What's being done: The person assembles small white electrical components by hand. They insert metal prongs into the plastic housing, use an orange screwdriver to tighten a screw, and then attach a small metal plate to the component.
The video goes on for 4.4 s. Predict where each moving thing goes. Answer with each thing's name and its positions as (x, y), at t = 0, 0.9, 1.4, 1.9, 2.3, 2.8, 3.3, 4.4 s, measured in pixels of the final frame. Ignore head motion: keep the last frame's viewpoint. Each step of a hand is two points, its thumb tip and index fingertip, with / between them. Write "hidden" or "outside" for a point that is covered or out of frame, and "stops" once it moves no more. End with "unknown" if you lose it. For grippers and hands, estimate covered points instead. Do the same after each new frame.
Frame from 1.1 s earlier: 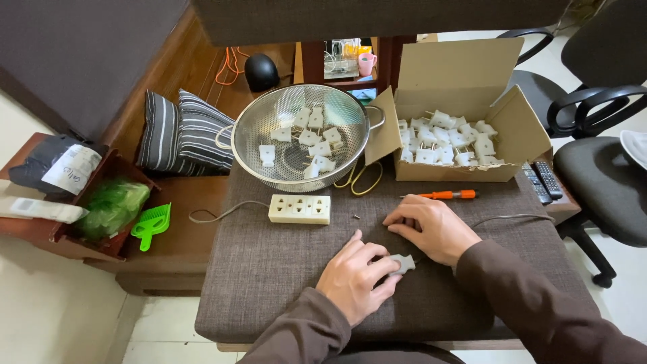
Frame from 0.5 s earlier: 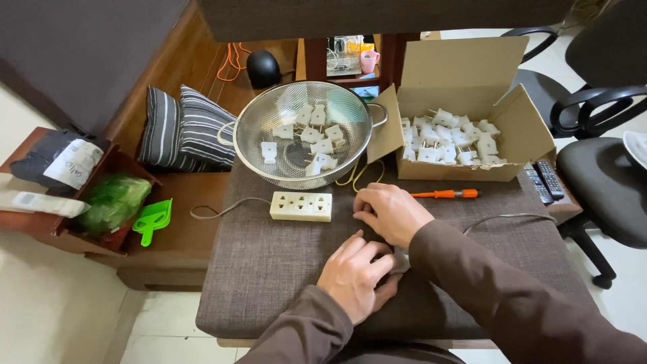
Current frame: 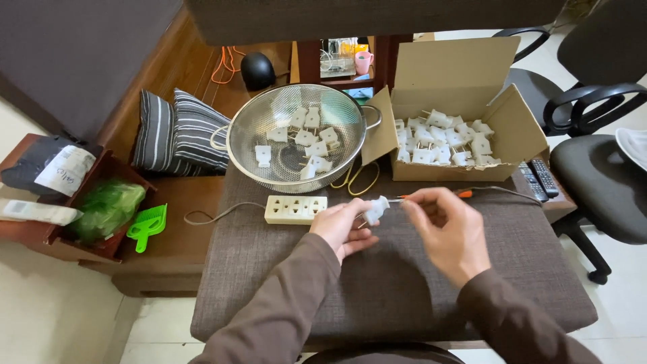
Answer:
white two-pin plug: (375, 210) (390, 220) (379, 213) (372, 208) stops
thin gray electrical cord: (490, 188) (484, 188) (481, 205) (481, 207) (479, 212) stops
left hand: (373, 204)/(369, 209) (387, 214)/(382, 217) (389, 222)/(383, 216) (374, 210)/(377, 210) (369, 209)/(372, 211) (378, 212)/(374, 210) (382, 214)/(376, 211) (380, 214)/(380, 210)
right hand: (407, 207)/(406, 200) (389, 227)/(395, 207) (384, 219)/(386, 218) (385, 219)/(388, 215) (385, 232)/(386, 223) (386, 236)/(385, 226) (387, 236)/(387, 227) (383, 232)/(385, 236)

